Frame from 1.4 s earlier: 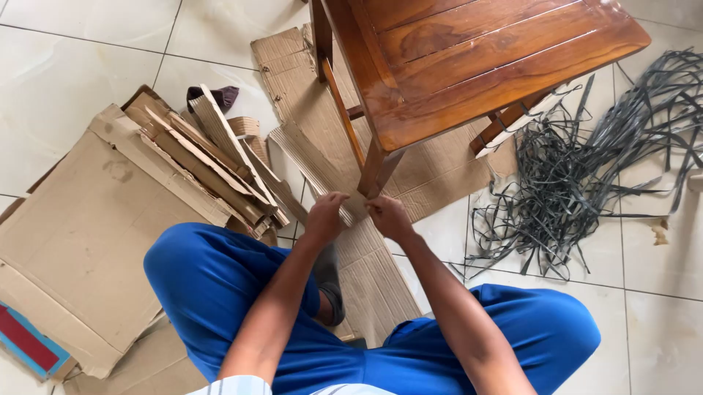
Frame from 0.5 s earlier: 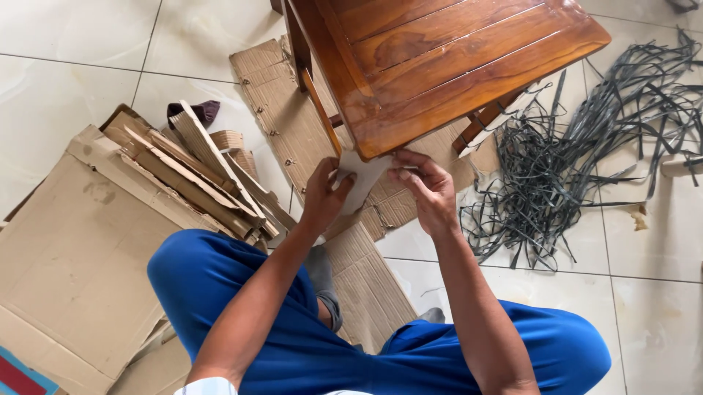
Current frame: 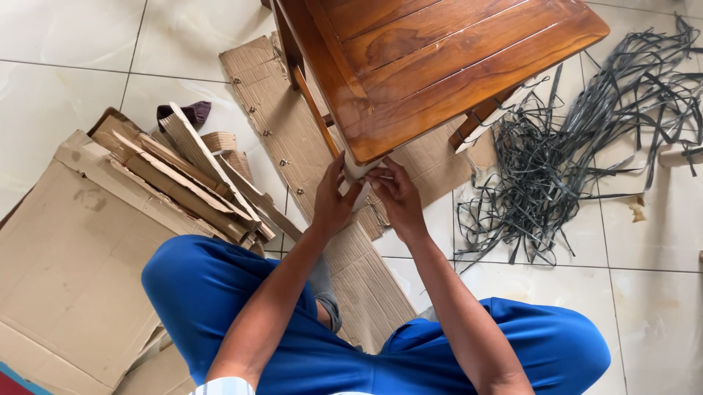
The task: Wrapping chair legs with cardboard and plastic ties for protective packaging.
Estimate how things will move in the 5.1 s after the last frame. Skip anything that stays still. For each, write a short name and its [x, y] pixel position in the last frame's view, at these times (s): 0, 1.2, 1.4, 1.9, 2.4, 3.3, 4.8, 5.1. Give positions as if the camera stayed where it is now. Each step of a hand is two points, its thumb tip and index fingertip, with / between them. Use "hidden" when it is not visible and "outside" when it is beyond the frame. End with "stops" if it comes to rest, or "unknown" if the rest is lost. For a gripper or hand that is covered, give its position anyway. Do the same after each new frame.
dark plastic tie: hidden hidden hidden [460, 225] [452, 213] [370, 236] [396, 178] [394, 155]
left hand: [363, 184]/[346, 152] [374, 192]/[338, 166] [369, 208]/[338, 189] [374, 252]/[373, 235] [377, 249]/[378, 232] [372, 208]/[375, 207] [376, 170]/[345, 140] [378, 171]/[355, 146]
right hand: [374, 185]/[383, 156] [384, 189]/[395, 171] [391, 192]/[398, 177] [450, 238]/[458, 230] [434, 231]/[436, 220] [369, 263]/[374, 261] [406, 186]/[407, 193] [399, 160]/[396, 156]

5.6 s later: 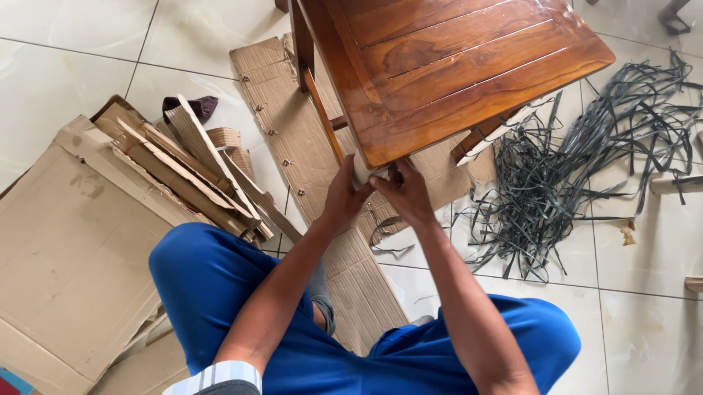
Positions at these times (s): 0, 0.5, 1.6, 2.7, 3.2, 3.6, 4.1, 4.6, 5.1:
corrugated cardboard wrapping strip: [364, 178] [361, 201] [391, 161] stops
dark plastic tie: [390, 168] [371, 180] [375, 170] [384, 179] [376, 183] [375, 186] [371, 178] stops
left hand: [382, 183]/[365, 158] [368, 194]/[359, 155] [358, 177]/[358, 180] [373, 191]/[373, 188] [376, 195]/[374, 190] [373, 201]/[375, 188] [366, 184]/[368, 179] [363, 176]/[368, 180] [360, 166]/[370, 176]
right hand: [370, 180]/[381, 168] [359, 187]/[376, 171] [379, 173]/[395, 166] [376, 209]/[376, 212] [378, 183]/[379, 183] [379, 179]/[376, 184] [380, 185]/[372, 182] [381, 182]/[378, 182] [382, 180]/[381, 182]

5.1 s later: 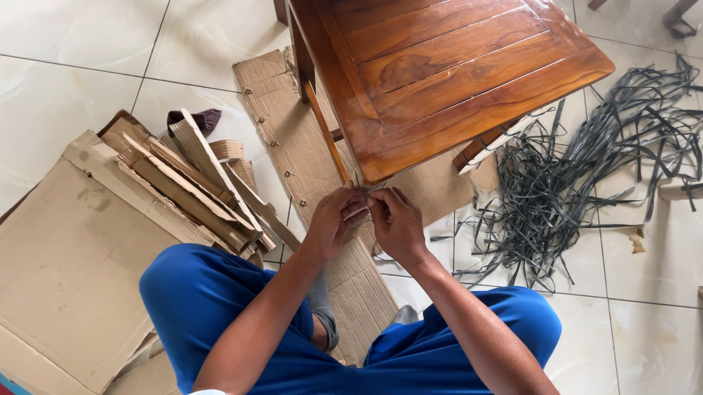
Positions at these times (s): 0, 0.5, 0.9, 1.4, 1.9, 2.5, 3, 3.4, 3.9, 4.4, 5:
left hand: [350, 183]/[361, 193] [361, 192]/[360, 192] [358, 202]/[363, 193] [347, 198]/[347, 199] [346, 194]/[346, 197] [348, 203]/[357, 200] [353, 200]/[359, 192] [356, 193]/[363, 190] [356, 193]/[360, 192] [356, 191]/[361, 191] [356, 198]/[359, 193]
right hand: [372, 199]/[370, 200] [372, 199]/[369, 195] [370, 202]/[366, 199] [385, 193]/[384, 189] [386, 187]/[385, 186] [366, 202]/[363, 192] stops

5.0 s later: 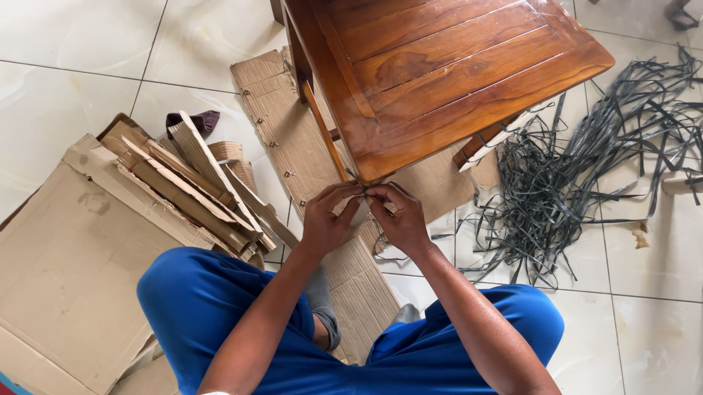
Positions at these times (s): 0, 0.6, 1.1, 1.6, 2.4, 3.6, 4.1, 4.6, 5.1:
left hand: [358, 198]/[361, 193] [358, 194]/[361, 191] [359, 197]/[363, 192] [359, 195]/[361, 193] [356, 194]/[358, 191] [361, 187]/[360, 187] [372, 197]/[355, 193] [369, 252]/[364, 246] [372, 276]/[371, 270]
right hand: [370, 197]/[367, 195] [371, 196]/[368, 195] [372, 196]/[368, 195] [372, 197]/[370, 195] [382, 196]/[378, 192] [391, 199]/[389, 201] [385, 211]/[381, 210] [411, 261]/[413, 256] [427, 273]/[419, 264]

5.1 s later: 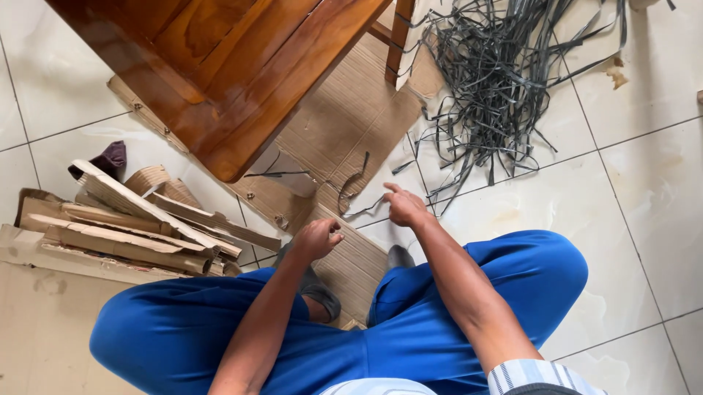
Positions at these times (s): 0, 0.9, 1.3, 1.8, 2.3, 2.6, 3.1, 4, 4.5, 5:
dark plastic tie: [368, 208] [344, 193] [325, 202] [319, 179] [338, 173] [316, 165] [314, 162] [308, 163] [296, 170] [294, 176]
left hand: [339, 237]/[338, 230] [320, 207]/[324, 214] [316, 209]/[317, 216] [281, 199]/[279, 198] [253, 180]/[249, 163] [252, 177]/[242, 144] [258, 173]/[256, 143] [272, 181]/[277, 183] [283, 179]/[287, 184] [278, 186]/[278, 192]
right hand: [394, 208]/[384, 202] [359, 188]/[358, 184] [324, 213]/[311, 201] [334, 173]/[332, 178] [309, 147]/[306, 146] [300, 161]/[296, 163] [297, 168]/[287, 155] [308, 178]/[305, 180] [290, 192]/[281, 192] [282, 209]/[275, 212]

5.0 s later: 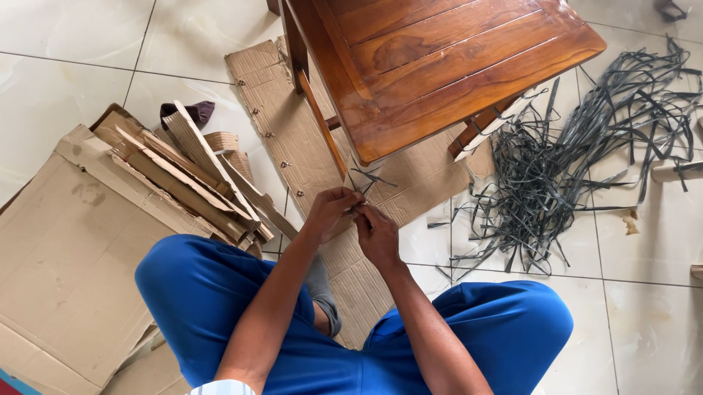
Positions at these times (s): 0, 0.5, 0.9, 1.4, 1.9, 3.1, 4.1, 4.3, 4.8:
left hand: [358, 194]/[355, 200] [362, 208]/[361, 206] [350, 206]/[353, 197] [353, 197]/[352, 196] [350, 185]/[354, 193] [354, 204]/[355, 193] [352, 208]/[353, 204] [345, 204]/[348, 201] [342, 190]/[351, 189]
right hand: [359, 213]/[353, 213] [356, 195]/[359, 195] [362, 197]/[361, 196] [363, 200]/[356, 194] [365, 196]/[360, 193] [362, 199]/[356, 195] [376, 186]/[376, 188] [376, 187]/[375, 188] [366, 201]/[363, 197]

